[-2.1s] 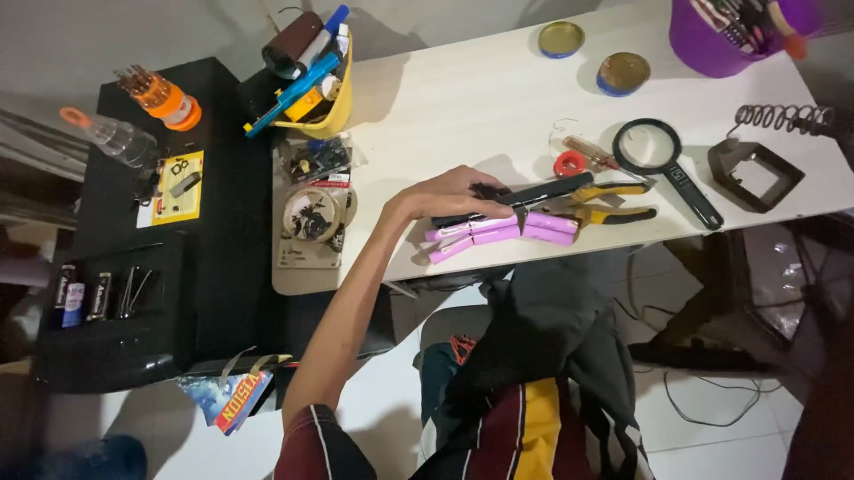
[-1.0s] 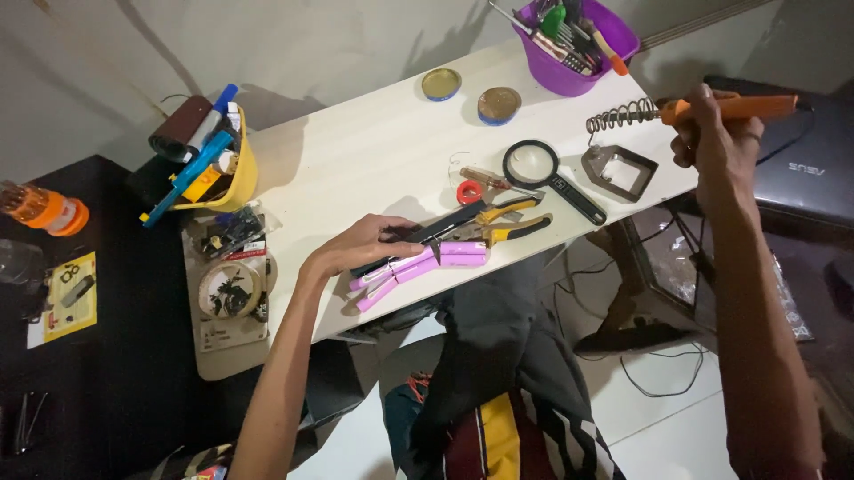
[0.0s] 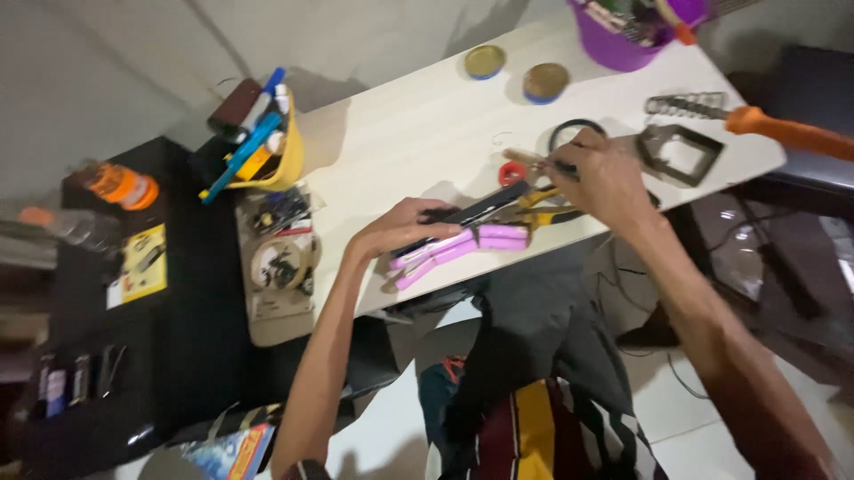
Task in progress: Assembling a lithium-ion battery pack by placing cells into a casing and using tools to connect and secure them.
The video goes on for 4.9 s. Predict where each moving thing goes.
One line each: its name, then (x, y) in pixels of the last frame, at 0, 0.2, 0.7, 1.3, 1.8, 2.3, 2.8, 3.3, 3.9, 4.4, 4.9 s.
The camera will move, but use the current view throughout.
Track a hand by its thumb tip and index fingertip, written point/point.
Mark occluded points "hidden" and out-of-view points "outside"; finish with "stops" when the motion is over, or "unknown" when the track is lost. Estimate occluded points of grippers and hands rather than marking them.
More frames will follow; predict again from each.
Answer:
small brown-handled screwdriver: (531, 160) (526, 159) (575, 182) (483, 287) (476, 286) (469, 286) (475, 286) (474, 290) (471, 288) (474, 282) (482, 271)
right hand: (551, 174)/(554, 160) (547, 175)/(544, 160) (579, 163)/(589, 158) (467, 283)/(470, 270) (460, 282)/(460, 269) (450, 288)/(452, 268) (465, 288)/(464, 273) (460, 286)/(460, 269) (457, 289)/(457, 267) (463, 281)/(458, 266) (466, 270)/(460, 260)

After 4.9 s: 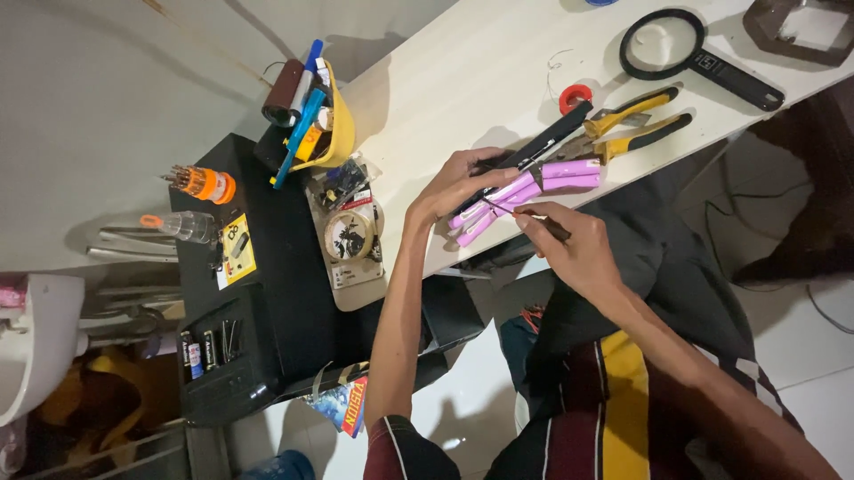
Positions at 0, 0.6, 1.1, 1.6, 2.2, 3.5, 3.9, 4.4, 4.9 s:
small brown-handled screwdriver: (538, 219) (532, 223) (546, 223) (548, 219) (536, 224) (578, 208) (550, 232) (532, 228) (528, 197)
black battery casing: (527, 153) (528, 154) (528, 153) (527, 153) (527, 153) (508, 154) (493, 153) stops
left hand: (518, 177)/(518, 157) (513, 175)/(513, 157) (510, 176)/(509, 156) (518, 176)/(518, 155) (517, 176)/(518, 157) (508, 173)/(498, 161) (503, 166)/(495, 165) stops
right hand: (522, 220)/(515, 209) (528, 226)/(517, 213) (534, 222)/(527, 208) (539, 218)/(532, 207) (532, 228)/(523, 216) (579, 215)/(575, 205) (545, 240)/(541, 225) (524, 233)/(516, 218) (530, 194)/(527, 195)

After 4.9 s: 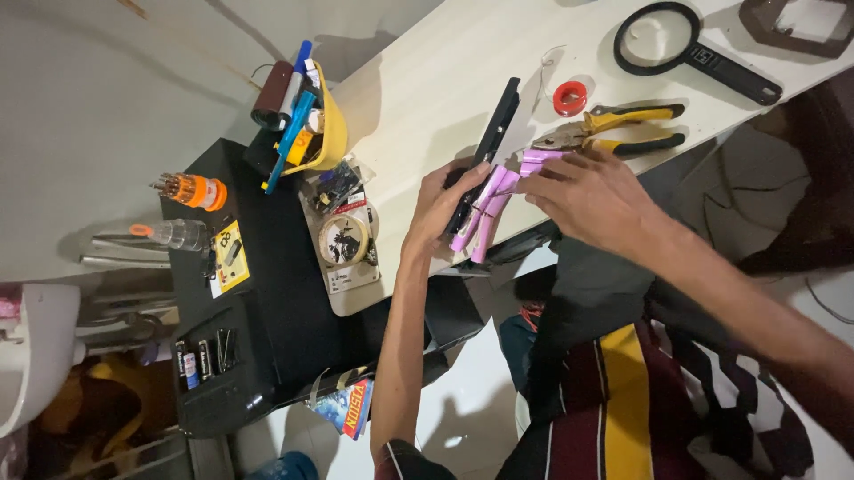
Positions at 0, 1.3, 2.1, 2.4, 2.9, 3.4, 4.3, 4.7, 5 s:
small brown-handled screwdriver: (526, 195) hidden hidden (521, 197) hidden hidden (524, 226) stops
right hand: (528, 191)/(525, 193) (521, 176)/(515, 177) (514, 189)/(505, 182) (530, 196)/(521, 204) (525, 195)/(522, 204) (520, 212)/(512, 213) (537, 247)/(508, 231) (534, 251)/(509, 227) (533, 241)/(510, 225)

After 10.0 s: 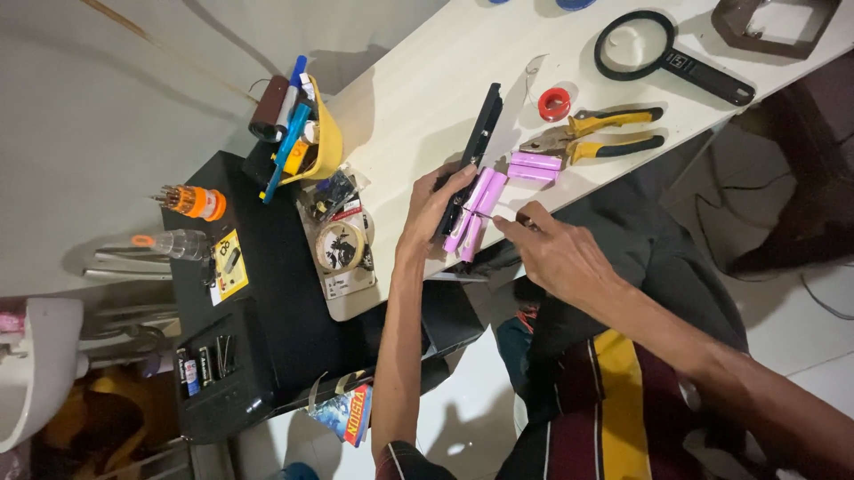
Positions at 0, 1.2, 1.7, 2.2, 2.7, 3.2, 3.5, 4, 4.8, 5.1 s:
small brown-handled screwdriver: (516, 220) (518, 217) (511, 219) (513, 222) (512, 218) (510, 223) (510, 221) (513, 217) (513, 216) (504, 209)
right hand: (521, 235)/(503, 229) (518, 232)/(505, 228) (518, 235)/(497, 229) (515, 237)/(494, 225) (514, 233)/(496, 225) (511, 240)/(493, 228) (508, 239)/(492, 227) (511, 231)/(498, 223) (517, 232)/(498, 222) (514, 217)/(510, 222)

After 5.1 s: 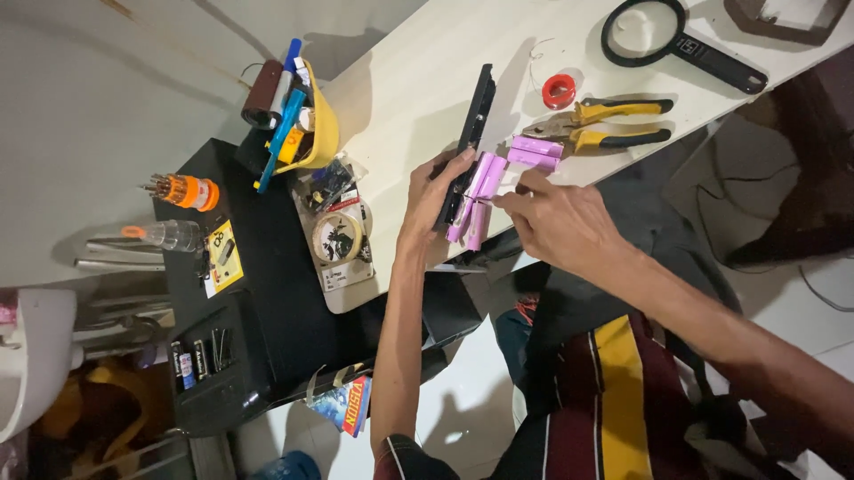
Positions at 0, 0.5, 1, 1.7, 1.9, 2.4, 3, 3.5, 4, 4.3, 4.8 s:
small brown-handled screwdriver: (507, 200) (514, 207) (508, 196) (511, 205) (513, 208) (509, 211) (497, 222) (499, 216) (496, 213) (500, 210) (507, 210)
black battery casing: (468, 139) (467, 137) (467, 137) (467, 138) (469, 138) (465, 139) (456, 148) stops
left hand: (479, 146)/(473, 145) (476, 143)/(469, 143) (476, 146)/(470, 144) (481, 147)/(476, 148) (482, 147)/(473, 147) (478, 145)/(469, 146) (468, 152)/(460, 157) (468, 149)/(454, 155) (464, 150)/(451, 155) (462, 151)/(449, 158) (466, 150)/(457, 158)
right hand: (517, 209)/(513, 214) (520, 226)/(499, 216) (520, 212)/(503, 200) (515, 217)/(501, 210) (513, 225)/(497, 214) (507, 230)/(493, 212) (505, 245)/(493, 220) (499, 247)/(500, 235) (501, 241)/(486, 218) (507, 234)/(489, 209) (515, 231)/(495, 208)

